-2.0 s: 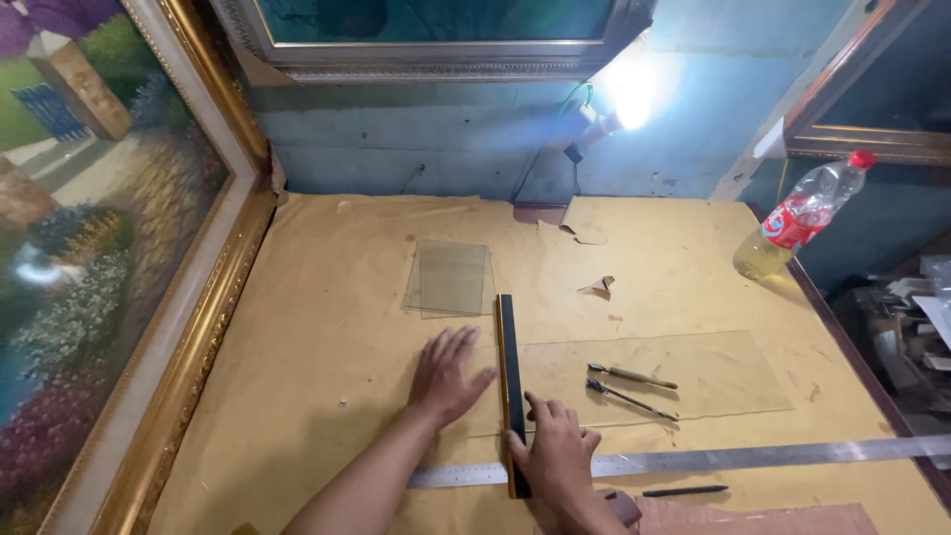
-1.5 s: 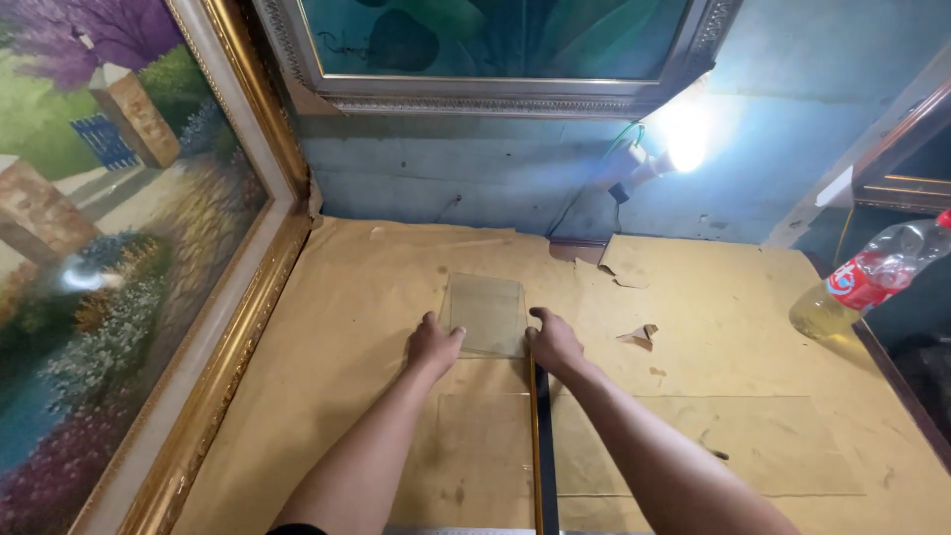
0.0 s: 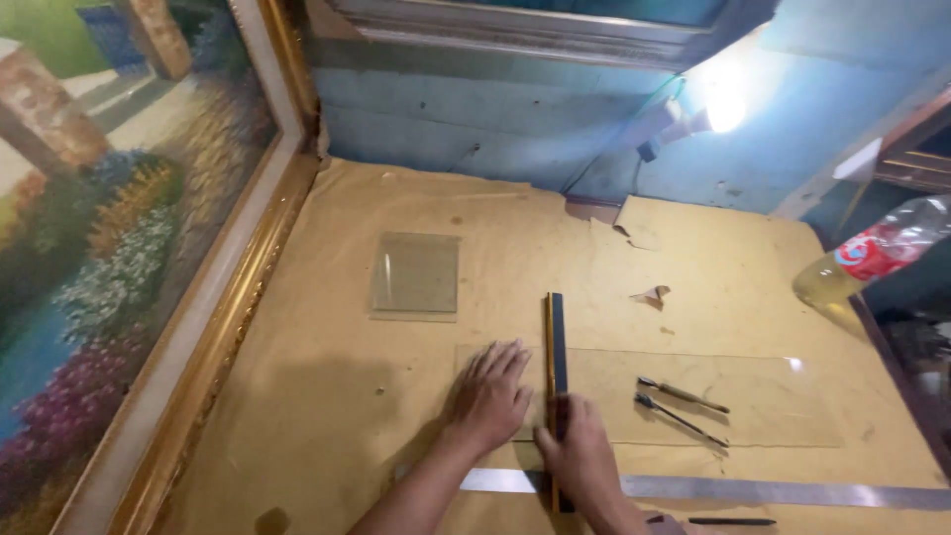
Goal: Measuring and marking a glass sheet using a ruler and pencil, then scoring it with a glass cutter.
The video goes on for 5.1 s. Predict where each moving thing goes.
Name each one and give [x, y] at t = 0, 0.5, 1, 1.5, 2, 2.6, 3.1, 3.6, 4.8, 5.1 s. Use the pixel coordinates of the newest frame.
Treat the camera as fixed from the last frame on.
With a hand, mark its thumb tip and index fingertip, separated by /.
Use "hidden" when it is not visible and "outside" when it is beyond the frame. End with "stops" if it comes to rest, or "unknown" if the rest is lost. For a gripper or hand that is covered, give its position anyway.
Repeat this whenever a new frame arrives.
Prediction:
black and gold straightedge strip: [559, 398] [530, 382] [521, 393] [524, 386] stops
left hand: [528, 387]/[529, 352] [528, 411]/[519, 366] [532, 424]/[527, 371] [538, 430]/[529, 365] [538, 430]/[527, 363] [540, 432]/[528, 366] [539, 435]/[529, 367] [538, 434]/[527, 364] [541, 456]/[528, 364] [540, 458]/[525, 367]
right hand: [538, 428]/[552, 407] [529, 487]/[551, 429] [517, 515]/[535, 452] [526, 504]/[543, 456] [530, 504]/[542, 457] [526, 505]/[539, 463] [529, 508]/[541, 467] [527, 505]/[538, 467] [525, 507]/[537, 471] [511, 503]/[531, 467]

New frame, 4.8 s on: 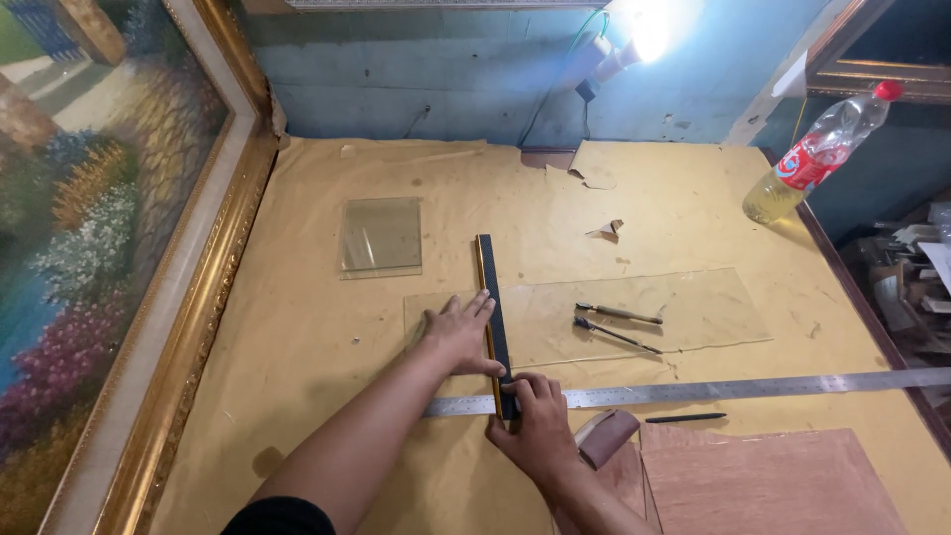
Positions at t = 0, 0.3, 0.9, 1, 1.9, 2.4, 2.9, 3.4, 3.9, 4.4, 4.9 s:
black-handled glass cutter: [617, 336] [617, 336] [617, 336] [617, 336] [617, 336] [617, 336] [617, 336] [617, 336] [607, 335] [536, 359] [517, 304]
left hand: [506, 375]/[491, 298] [502, 373]/[487, 300] [491, 366]/[481, 301] [490, 356]/[482, 300] [491, 356]/[482, 298] [492, 358]/[483, 298] [495, 361]/[482, 299] [496, 374]/[486, 297] stops
right hand: [497, 422]/[505, 389] [485, 421]/[501, 388] [478, 420]/[493, 389] [480, 420]/[494, 389] [483, 419]/[495, 391] [483, 421]/[495, 392] [484, 420]/[497, 391] [482, 419]/[497, 390] [620, 347]/[622, 340] [533, 363]/[534, 353] [506, 307]/[512, 305]

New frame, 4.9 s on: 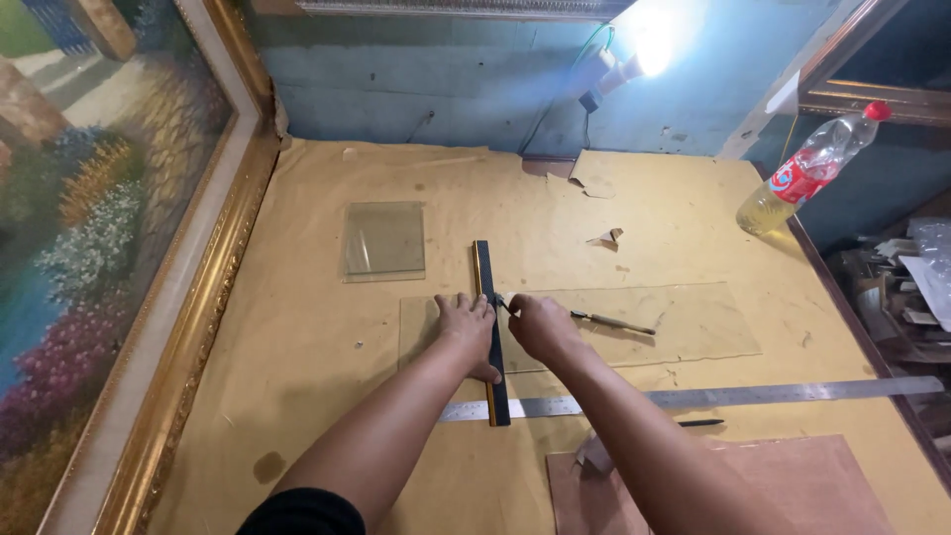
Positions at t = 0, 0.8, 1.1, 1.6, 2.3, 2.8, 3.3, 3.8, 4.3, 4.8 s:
black-handled glass cutter: [519, 312] [582, 360] [607, 346] stops
brass-handled glass cutter: [612, 322] [612, 322] [611, 323] [565, 332] [523, 360] [501, 289] [502, 287] [501, 287] [501, 287] [508, 327]
right hand: [506, 314]/[511, 312] [600, 366]/[593, 363] [619, 330]/[617, 310] [562, 340]/[569, 330] [513, 359]/[516, 357] [508, 285]/[512, 288] [494, 285]/[510, 286] [494, 285]/[511, 284] [496, 286]/[510, 285] [504, 325]/[515, 331]

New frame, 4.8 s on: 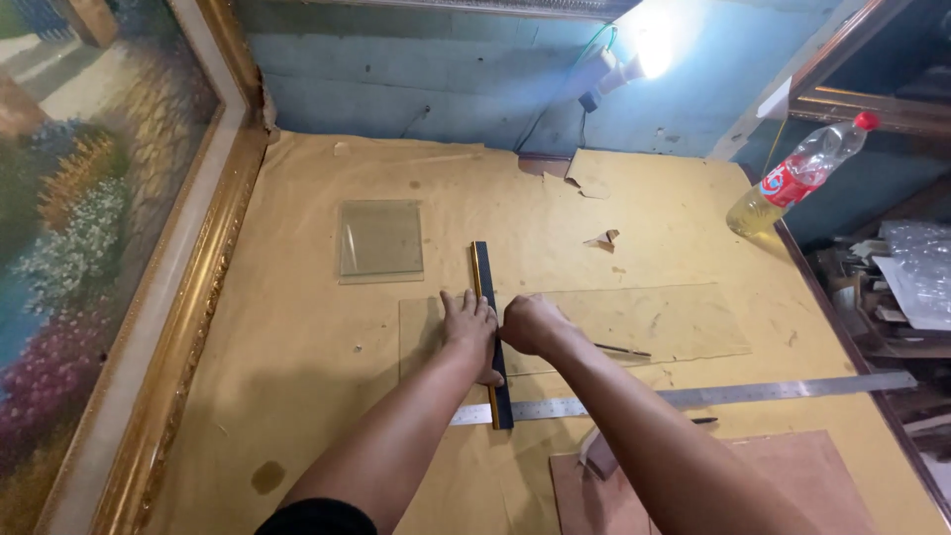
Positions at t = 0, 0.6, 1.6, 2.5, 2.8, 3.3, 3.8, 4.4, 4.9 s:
black and gold straightedge strip: [490, 334] [491, 340] [621, 315] [637, 311] stops
brass-handled glass cutter: [508, 328] [556, 388] [696, 316] [653, 332] [638, 338] stops
long glass sheet: [571, 328] [571, 328] [571, 328] [578, 327] [578, 328] [572, 330] [622, 322] stops
single square glass piece: hidden hidden hidden hidden hidden [440, 346] [437, 334] [373, 244] [381, 242]
left hand: [503, 386]/[492, 315] [505, 387]/[491, 317] [508, 417]/[485, 372] [482, 371]/[467, 314] [472, 383]/[463, 295] [465, 360]/[448, 302] [477, 302]/[450, 295] [322, 210]/[311, 238] [345, 213]/[331, 232]
right hand: [502, 326]/[514, 332] [529, 397]/[547, 396] [690, 348]/[688, 336] [598, 336]/[591, 299] [535, 374]/[501, 293] [532, 373]/[505, 285] [526, 361]/[509, 289] [521, 362]/[502, 284] [522, 359]/[503, 281]

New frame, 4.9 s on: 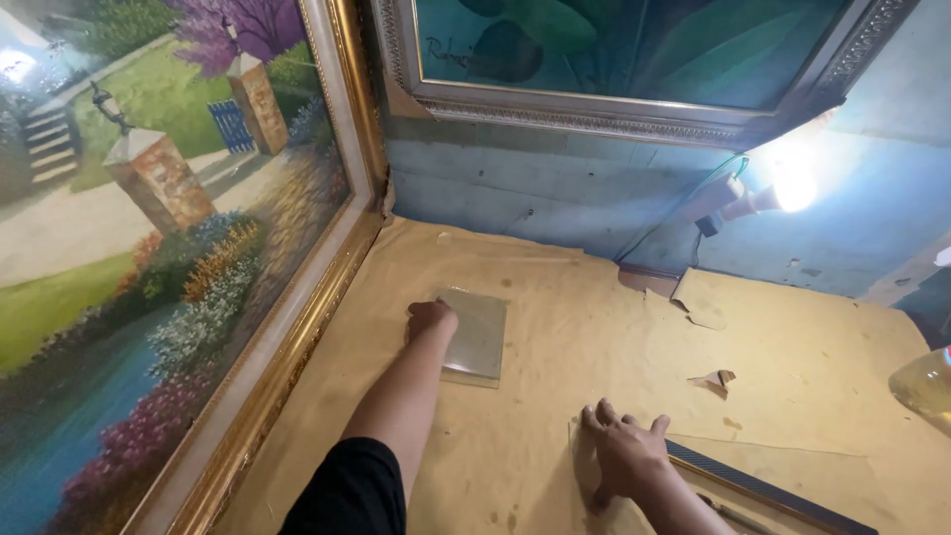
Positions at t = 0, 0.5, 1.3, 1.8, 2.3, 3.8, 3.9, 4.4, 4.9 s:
black and gold straightedge strip: [759, 490] [759, 490] [759, 490] [759, 490] [759, 490] [759, 490] [759, 490] [633, 487] [805, 521]
black-handled glass cutter: [713, 527] [713, 527] [713, 527] [713, 527] [713, 527] [596, 511] [594, 504] [618, 484] [794, 525]
brass-handled glass cutter: [746, 522] [746, 522] [746, 522] [746, 522] [746, 522] [596, 524] [594, 522] outside outside
long glass sheet: [728, 486] [728, 486] [728, 486] [728, 486] [695, 468] [619, 500] stops
left hand: [436, 299]/[420, 315] [518, 352]/[448, 311] outside/[513, 492] outside/[515, 492] outside/[621, 499] outside/[518, 502] stops
right hand: [599, 515]/[588, 408] [602, 520]/[593, 409] [596, 502]/[572, 418] outside outside [597, 529]/[603, 506] [597, 521]/[605, 505] [652, 489]/[647, 476] outside/[816, 524]

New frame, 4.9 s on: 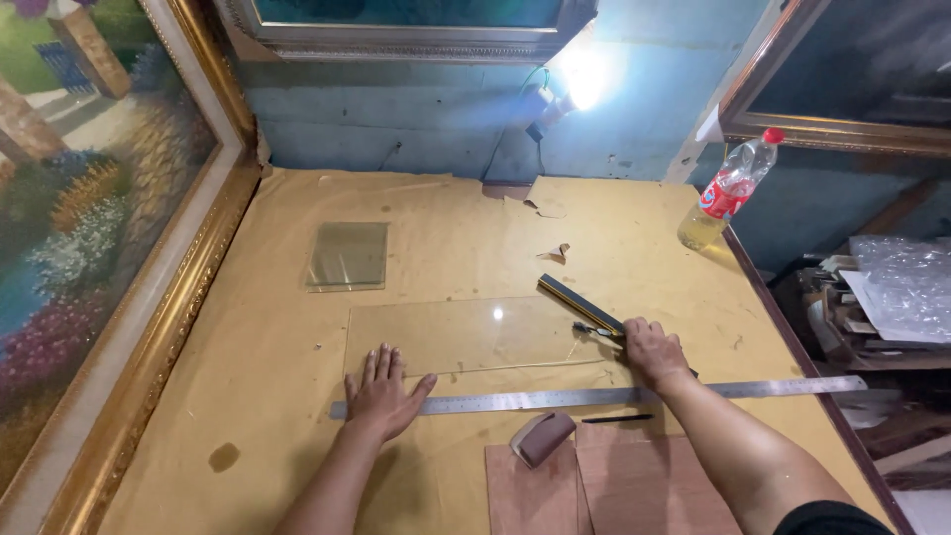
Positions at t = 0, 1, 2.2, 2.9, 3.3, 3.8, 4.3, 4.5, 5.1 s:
black and gold straightedge strip: [612, 325] [624, 304] stops
long steel ruler: [600, 397] [603, 393] [611, 366] [607, 345] [600, 341] [588, 335] [595, 332] stops
brass-handled glass cutter: [608, 333] [622, 350] stops
black pencil: [617, 419] [617, 419] [617, 419] [617, 419] [618, 412] [622, 382] [546, 333] [542, 336] [543, 341]
left hand: [430, 372]/[396, 354] [456, 420]/[456, 390] [427, 399]/[423, 376] [397, 373]/[353, 356] [387, 366]/[346, 365] [389, 356]/[347, 357] [386, 350]/[347, 356] [380, 349]/[346, 354] [378, 352]/[344, 354]
right hand: [629, 343]/[630, 333] [579, 398]/[580, 382] [651, 377]/[639, 355] [640, 356]/[633, 336] [617, 408]/[611, 383] [620, 387]/[619, 382] [531, 348]/[538, 329] [525, 352]/[532, 333] [536, 353]/[535, 336]

